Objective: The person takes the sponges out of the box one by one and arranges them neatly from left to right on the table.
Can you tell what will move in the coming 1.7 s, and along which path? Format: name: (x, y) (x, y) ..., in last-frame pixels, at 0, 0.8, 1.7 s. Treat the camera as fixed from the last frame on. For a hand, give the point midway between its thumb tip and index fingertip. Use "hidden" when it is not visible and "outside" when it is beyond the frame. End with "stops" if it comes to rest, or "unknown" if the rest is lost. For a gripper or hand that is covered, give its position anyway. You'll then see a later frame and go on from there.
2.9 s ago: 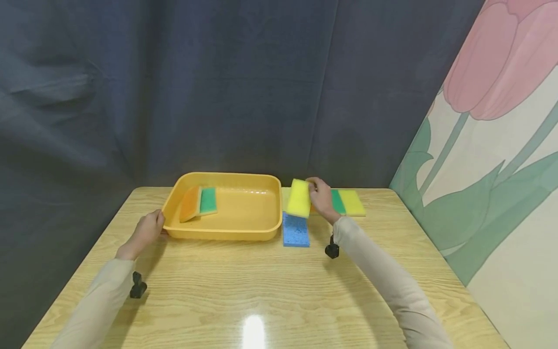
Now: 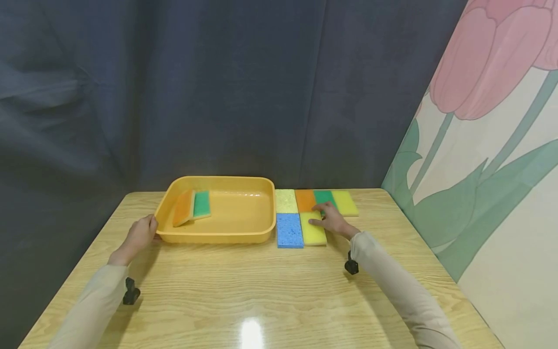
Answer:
right hand: (317, 215) (317, 216) (313, 199)

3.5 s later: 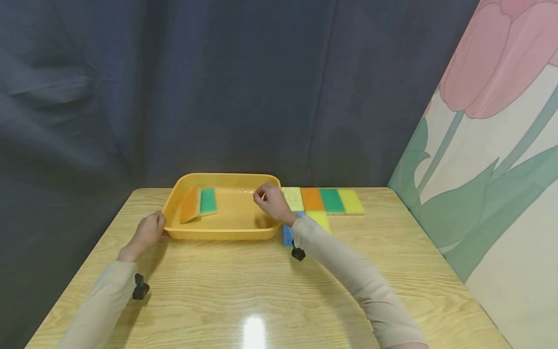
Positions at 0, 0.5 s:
right hand: (260, 196) (248, 198)

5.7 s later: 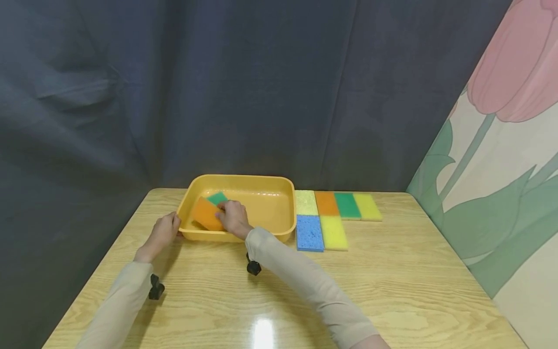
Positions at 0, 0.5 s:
orange sponge: (208, 214) (220, 207)
right hand: (221, 210) (234, 201)

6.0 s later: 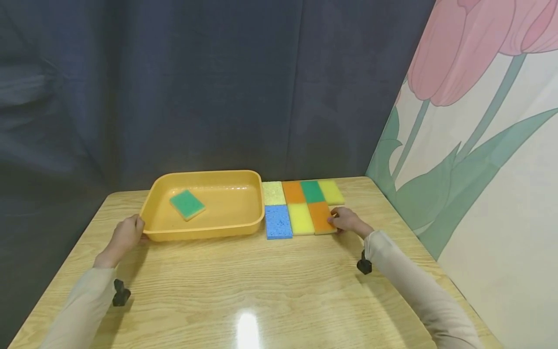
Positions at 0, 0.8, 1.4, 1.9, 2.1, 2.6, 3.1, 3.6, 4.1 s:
right hand: (336, 217) (338, 206) (318, 197) (302, 192) (296, 188) (279, 184) (260, 190) (243, 195) (226, 199)

